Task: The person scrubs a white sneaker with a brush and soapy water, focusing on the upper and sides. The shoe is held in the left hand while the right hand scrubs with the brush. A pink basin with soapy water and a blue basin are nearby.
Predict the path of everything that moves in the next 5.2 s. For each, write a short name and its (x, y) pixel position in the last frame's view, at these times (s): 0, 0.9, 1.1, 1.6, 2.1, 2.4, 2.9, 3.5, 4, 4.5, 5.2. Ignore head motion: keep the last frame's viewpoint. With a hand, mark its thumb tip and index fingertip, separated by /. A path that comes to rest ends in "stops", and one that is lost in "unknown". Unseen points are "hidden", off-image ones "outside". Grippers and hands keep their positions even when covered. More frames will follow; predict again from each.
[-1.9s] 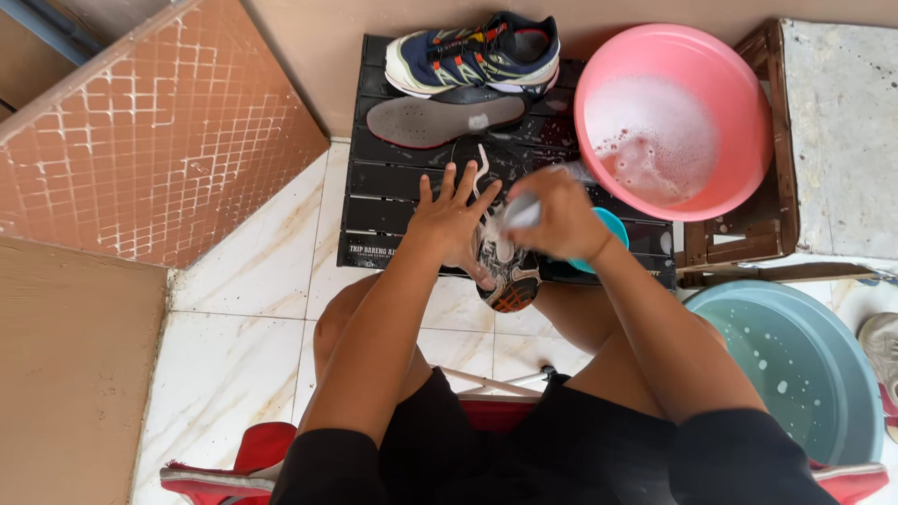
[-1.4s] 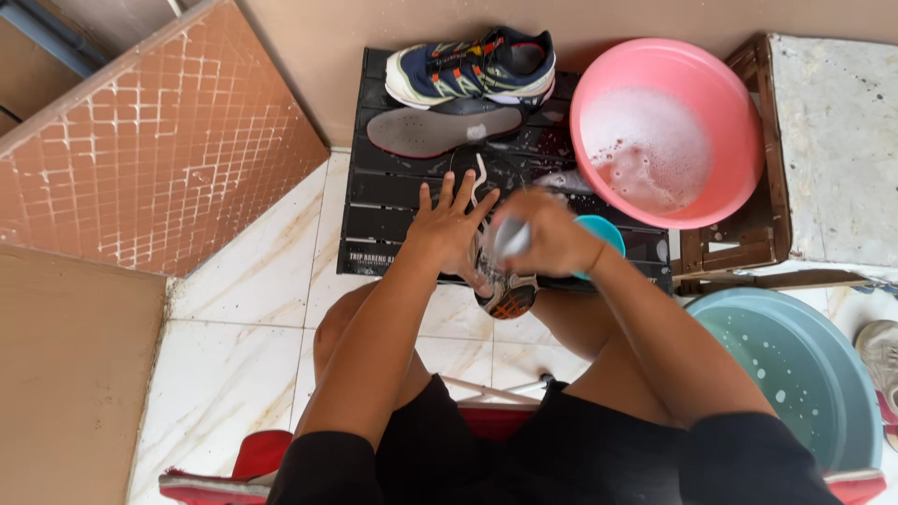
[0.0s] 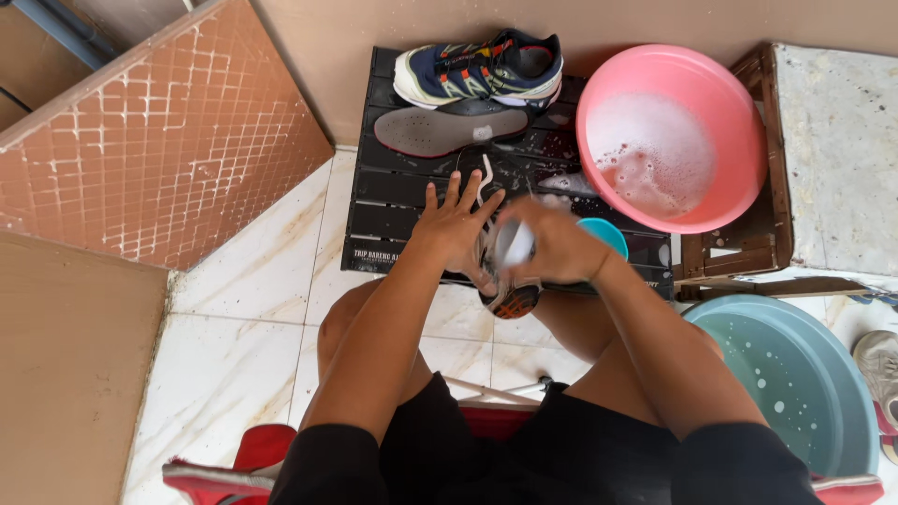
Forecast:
soapy sneaker with black, white and orange sole: (502, 247) (501, 246) (501, 247) (502, 248) (503, 243) (501, 244) (485, 243) (495, 211) (485, 229) (491, 229) (506, 214)
grey-white scrub brush: (515, 244) (517, 221) (518, 223) (505, 238) (575, 185) (572, 192) (619, 173) (638, 149) (518, 204) (534, 196) (490, 251)
left hand: (496, 297)/(503, 193) (497, 299)/(502, 192) (496, 299)/(502, 192) (495, 299)/(500, 191) (498, 274)/(493, 188) (487, 226)/(540, 209) (457, 250)/(502, 211) (495, 238)/(471, 182) (491, 278)/(478, 190) (476, 295)/(488, 192) (453, 285)/(490, 196)
right hand: (501, 275)/(497, 220) (506, 255)/(508, 180) (506, 256)/(512, 185) (491, 276)/(496, 196) (547, 200)/(593, 148) (559, 195)/(591, 163) (599, 174)/(632, 153) (606, 160)/(658, 128) (503, 230)/(523, 174) (520, 216)/(541, 172) (482, 285)/(485, 231)

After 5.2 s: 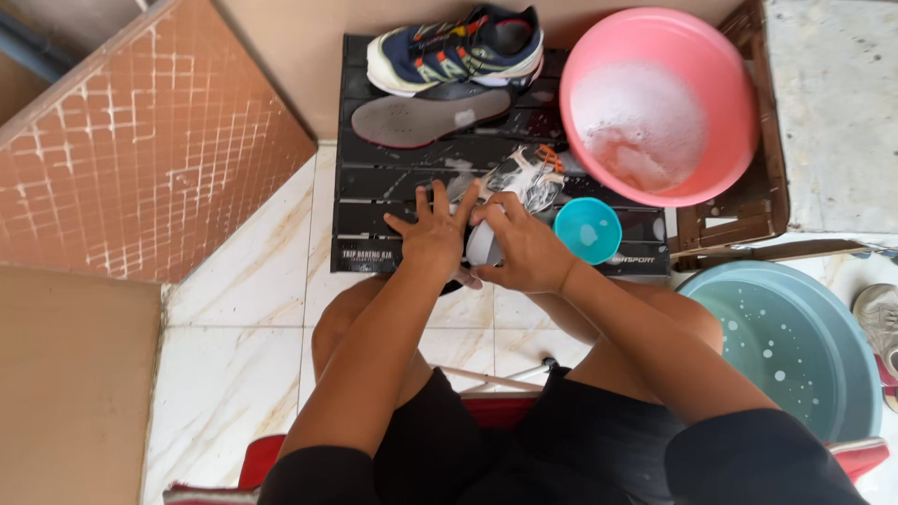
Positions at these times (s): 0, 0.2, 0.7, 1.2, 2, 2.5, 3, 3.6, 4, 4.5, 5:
soapy sneaker with black, white and orange sole: (497, 202) (486, 217) (484, 217) (492, 202) (491, 198) (485, 219) (485, 221) (482, 215) (485, 220) (484, 209) (485, 210)
grey-white scrub brush: (483, 243) (507, 200) (514, 188) (486, 244) (481, 244) (509, 200) (512, 193) (495, 220) (519, 189) (492, 228) (494, 223)
left hand: (448, 278)/(479, 185) (446, 282)/(483, 186) (464, 286)/(480, 186) (453, 285)/(481, 183) (462, 287)/(477, 182) (472, 288)/(485, 190) (458, 287)/(480, 186) stops
right hand: (477, 277)/(476, 222) (495, 225)/(510, 178) (500, 212)/(515, 161) (475, 268)/(478, 213) (474, 274)/(478, 223) (492, 221)/(515, 178) (497, 213)/(524, 168) (490, 246)/(497, 202) (507, 213)/(524, 164) (486, 258)/(489, 208) (486, 250)/(489, 206)

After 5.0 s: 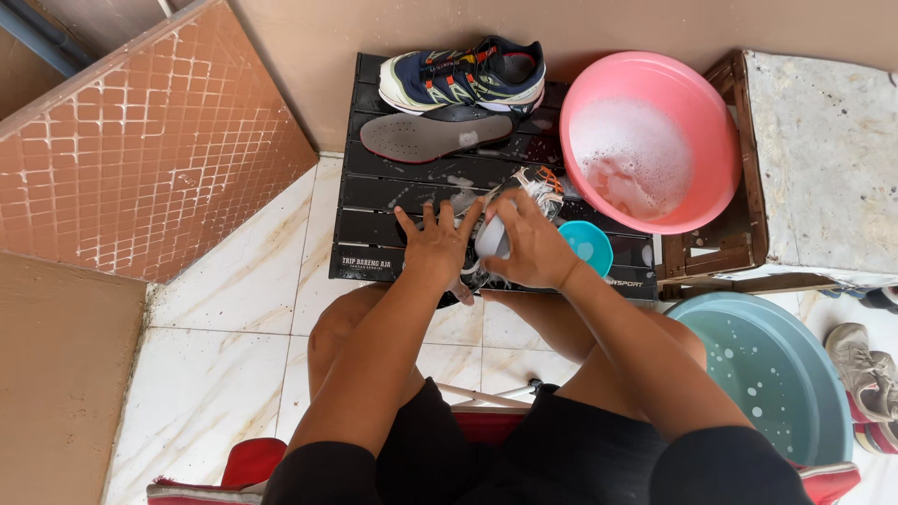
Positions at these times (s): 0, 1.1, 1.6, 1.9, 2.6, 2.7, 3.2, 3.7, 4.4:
soapy sneaker with black, white and orange sole: (483, 224) (488, 228) (485, 241) (486, 242) (483, 239) (484, 239) (481, 242) (483, 237) (492, 218)
grey-white scrub brush: (491, 237) (526, 197) (514, 215) (517, 220) (515, 224) (517, 225) (512, 231) (513, 218) (484, 240)
left hand: (450, 298)/(479, 200) (464, 299)/(481, 200) (474, 294)/(482, 201) (473, 289)/(481, 202) (471, 288)/(480, 201) (470, 289)/(481, 201) (466, 294)/(484, 203) (461, 294)/(481, 201) (465, 300)/(479, 199)
right hand: (483, 263)/(488, 220) (508, 218)/(533, 176) (496, 240)/(523, 198) (496, 241)/(526, 196) (499, 250)/(514, 197) (500, 251)/(516, 197) (495, 258)/(517, 204) (500, 240)/(522, 194) (476, 268)/(476, 232)

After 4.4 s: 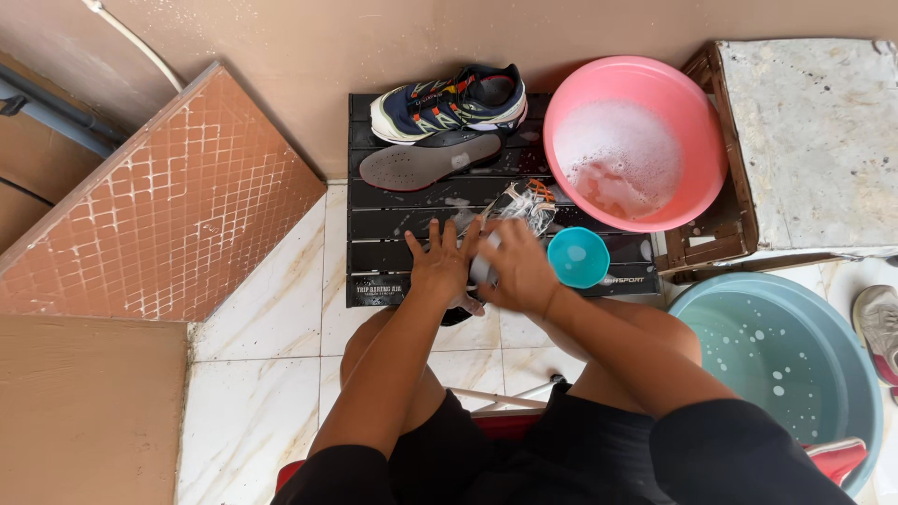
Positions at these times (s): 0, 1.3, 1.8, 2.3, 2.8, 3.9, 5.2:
grey-white scrub brush: (484, 260) (497, 245) (492, 271) (502, 255) (517, 203) (479, 287) (479, 288)
left hand: (474, 315)/(476, 220) (473, 313)/(477, 217) (473, 297)/(477, 216) (466, 312)/(477, 218) (468, 314)/(477, 218) (462, 288)/(480, 217) (462, 284)/(477, 220)
right hand: (479, 286)/(475, 253) (493, 270)/(492, 233) (496, 298)/(480, 273) (502, 285)/(494, 255) (506, 226)/(517, 191) (472, 313)/(468, 274) (477, 317)/(468, 275)

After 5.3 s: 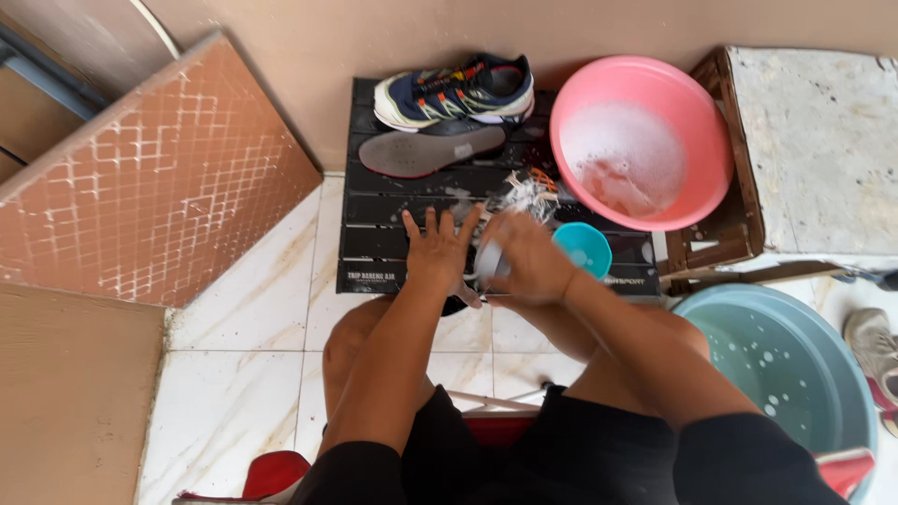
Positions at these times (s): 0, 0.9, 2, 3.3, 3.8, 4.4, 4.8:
soapy sneaker with black, white and orange sole: (488, 227) (490, 224) (482, 246) (490, 219) (492, 215) (492, 213) (488, 225)
grey-white scrub brush: (490, 260) (481, 273) (504, 210) (491, 265) (491, 253) (488, 271) (504, 211)
left hand: (460, 289)/(481, 205) (452, 277)/(483, 205) (481, 305)/(476, 208) (522, 278)/(456, 227) (508, 271)/(458, 227) (518, 274)/(458, 229) (509, 273)/(460, 225)
right hand: (486, 285)/(482, 242) (478, 297)/(469, 259) (488, 231)/(507, 194) (491, 295)/(478, 254) (492, 281)/(480, 248) (493, 298)/(474, 265) (495, 235)/(504, 195)

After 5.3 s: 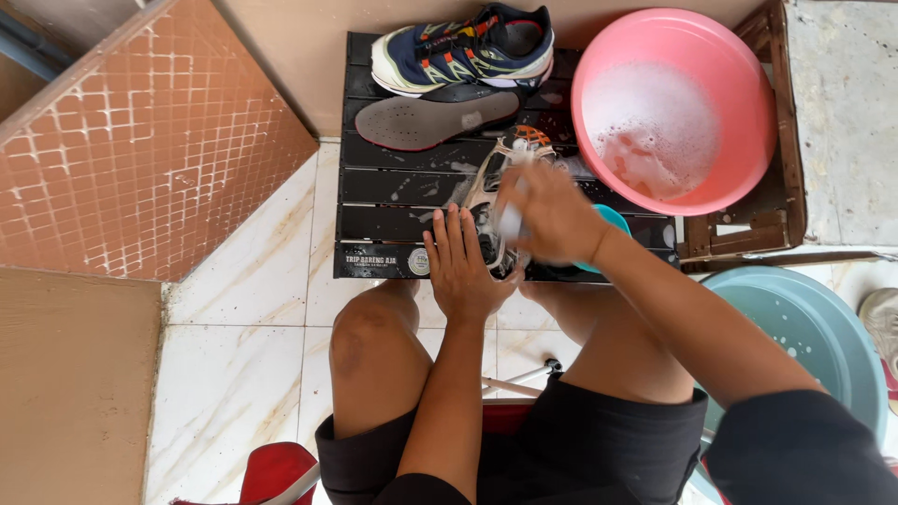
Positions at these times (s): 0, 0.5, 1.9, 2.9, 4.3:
grey-white scrub brush: (511, 216) (502, 251) (502, 222) (498, 263) (496, 228)
right hand: (510, 244)/(501, 205) (505, 283)/(491, 241) (503, 246)/(500, 199) (503, 290)/(488, 253) (498, 254)/(485, 219)

